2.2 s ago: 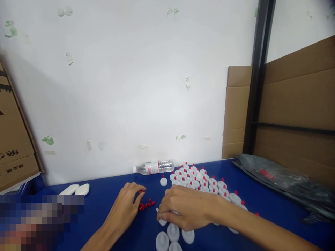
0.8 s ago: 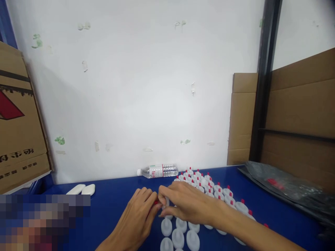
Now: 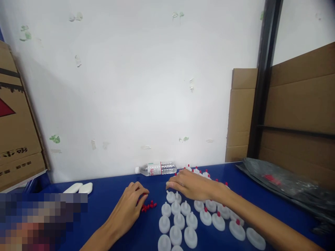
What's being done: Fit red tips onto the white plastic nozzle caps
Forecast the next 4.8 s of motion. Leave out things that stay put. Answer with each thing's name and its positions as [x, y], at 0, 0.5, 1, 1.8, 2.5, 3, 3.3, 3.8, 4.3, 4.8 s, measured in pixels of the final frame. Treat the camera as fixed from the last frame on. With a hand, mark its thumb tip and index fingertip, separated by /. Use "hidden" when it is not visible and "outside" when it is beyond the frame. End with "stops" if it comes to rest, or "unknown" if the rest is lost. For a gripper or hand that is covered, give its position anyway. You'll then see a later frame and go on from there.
white plastic nozzle cap: hidden hidden hidden [176, 179] [168, 192] [173, 184] [176, 180] [173, 191] stops
white plastic nozzle cap: hidden hidden hidden hidden hidden hidden hidden hidden [179, 176] [170, 189]
small red tip: hidden hidden hidden [176, 174] [160, 191] hidden hidden hidden hidden hidden
small red tip: hidden hidden hidden hidden hidden hidden hidden hidden [175, 175] [160, 185]
left hand: [147, 194]/[151, 195] [145, 194]/[147, 199] [146, 197]/[149, 200] [148, 195]/[149, 202] [154, 200]/[157, 195] [154, 201]/[155, 214] [149, 192]/[148, 203] [145, 190]/[147, 189] [145, 194]/[145, 199] [151, 195]/[151, 187]
right hand: [169, 184]/[174, 193] [168, 189]/[179, 198] [173, 176]/[181, 187] [175, 177]/[184, 187] [166, 203]/[164, 193] [165, 202]/[164, 208] [169, 183]/[171, 182] [172, 177]/[182, 187] [175, 183]/[172, 182] [166, 197]/[163, 191]

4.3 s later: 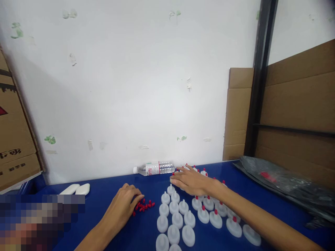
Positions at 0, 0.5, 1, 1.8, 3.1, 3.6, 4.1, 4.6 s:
white plastic nozzle cap: [176, 175] [168, 189] [155, 197] [169, 184] stops
white plastic nozzle cap: hidden hidden hidden hidden [159, 205] [161, 183] [159, 189] [159, 189]
small red tip: [173, 174] [158, 185] [149, 198] hidden hidden hidden hidden hidden
left hand: [143, 194]/[143, 199] [149, 195]/[149, 187] [144, 196]/[146, 209] [135, 185]/[132, 195] [155, 197]/[150, 210] [140, 183]/[133, 195] [138, 192]/[138, 197] [141, 193]/[140, 203]
right hand: [173, 182]/[170, 182] [164, 196]/[161, 190] [158, 201]/[157, 204] [183, 184]/[166, 180] [159, 209]/[155, 208] [164, 185]/[158, 182] [172, 172]/[170, 174] [174, 179]/[178, 182]

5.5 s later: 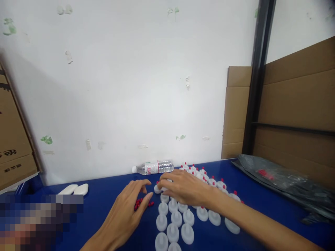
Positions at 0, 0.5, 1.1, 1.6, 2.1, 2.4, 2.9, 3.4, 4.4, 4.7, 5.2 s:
white plastic nozzle cap: [166, 184] [160, 196] [174, 167] [174, 181] stops
white plastic nozzle cap: hidden hidden hidden hidden [182, 184] [178, 174] [163, 188] [158, 198] [178, 189] stops
small red tip: hidden hidden hidden hidden [182, 179] [179, 170] [156, 191] hidden hidden hidden hidden
left hand: [149, 194]/[151, 187] [151, 202]/[149, 212] [140, 180]/[134, 201] [138, 187]/[141, 192] [140, 192]/[139, 197] [140, 190]/[140, 198] [152, 196]/[151, 195] [152, 197]/[149, 217] [137, 190]/[143, 188] [138, 191]/[142, 190] [142, 194]/[142, 197]
right hand: [164, 194]/[159, 190] [160, 202]/[155, 205] [175, 168]/[169, 168] [178, 179]/[170, 179] [182, 190]/[183, 183] [178, 177]/[179, 170] [162, 196]/[160, 185] [160, 204]/[155, 200] [178, 184]/[176, 182] [188, 179]/[186, 176] [185, 185]/[188, 181]

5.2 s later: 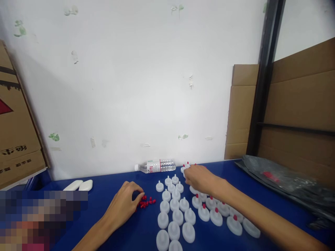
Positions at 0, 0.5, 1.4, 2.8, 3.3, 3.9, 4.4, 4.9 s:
white plastic nozzle cap: hidden [190, 187] [175, 173] [163, 200] [175, 194] [187, 188] [185, 195] [185, 195]
small red tip: hidden hidden [173, 172] [156, 200] hidden hidden hidden hidden
left hand: [144, 191]/[144, 194] [143, 188]/[144, 195] [150, 192]/[156, 189] [157, 200]/[155, 212] [152, 186]/[146, 208] [139, 183]/[144, 181] [142, 187]/[145, 187] [144, 186]/[146, 194]
right hand: [187, 184]/[190, 180] [188, 191]/[188, 184] [174, 176]/[171, 171] [158, 208]/[164, 199] [167, 179]/[166, 186] [184, 189]/[185, 185] [185, 173]/[186, 175] [188, 186]/[185, 181]

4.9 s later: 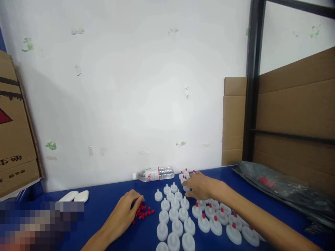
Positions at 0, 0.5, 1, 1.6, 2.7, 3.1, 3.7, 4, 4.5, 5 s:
white plastic nozzle cap: [187, 187] [176, 182] [162, 210] [182, 180] [181, 190] stops
white plastic nozzle cap: hidden hidden hidden hidden [183, 179] [183, 178] [179, 175] [173, 181] [159, 210] [160, 187]
left hand: [143, 195]/[145, 205] [144, 196]/[151, 190] [152, 206]/[155, 216] [140, 191]/[137, 206] [142, 197]/[142, 202] [144, 199]/[144, 205] [143, 199]/[144, 205] [142, 192]/[144, 197] [153, 209]/[151, 222] [136, 189]/[128, 211]
right hand: [187, 195]/[184, 189] [173, 186]/[172, 180] [162, 219]/[156, 209] [180, 181]/[180, 180] [183, 181]/[183, 181] [185, 179]/[186, 182] [178, 176]/[174, 174] [173, 184]/[167, 180] [160, 217]/[154, 211] [167, 188]/[159, 193]

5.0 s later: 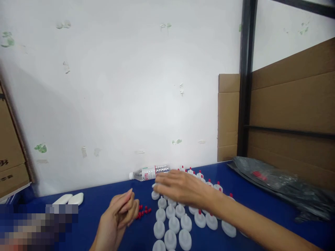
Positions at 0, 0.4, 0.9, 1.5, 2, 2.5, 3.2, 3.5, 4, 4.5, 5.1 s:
white plastic nozzle cap: [156, 186] [176, 173] [175, 182] [175, 182] [175, 182] hidden hidden hidden hidden hidden hidden
white plastic nozzle cap: hidden hidden hidden [180, 173] [180, 167] [171, 171] [157, 201] [160, 204] [151, 202] [153, 201] [155, 201]
small red tip: hidden hidden hidden [179, 170] [173, 168] [166, 167] [148, 200] hidden hidden hidden hidden
left hand: [131, 189]/[123, 212] [127, 183]/[123, 196] [132, 193]/[134, 193] [141, 196]/[141, 200] [141, 200]/[142, 202] [138, 195]/[141, 201] [150, 205]/[151, 203] [148, 203]/[150, 213] [149, 194]/[141, 214] [149, 192]/[145, 205] [148, 198]/[146, 213]
right hand: [163, 187]/[155, 192] [178, 174]/[171, 173] [182, 177]/[172, 175] [175, 178]/[175, 175] [175, 166]/[176, 167] [171, 173]/[167, 172] [159, 206]/[156, 206] [158, 211]/[155, 206] [161, 202]/[154, 210] [155, 200]/[157, 207] [161, 201]/[153, 205]

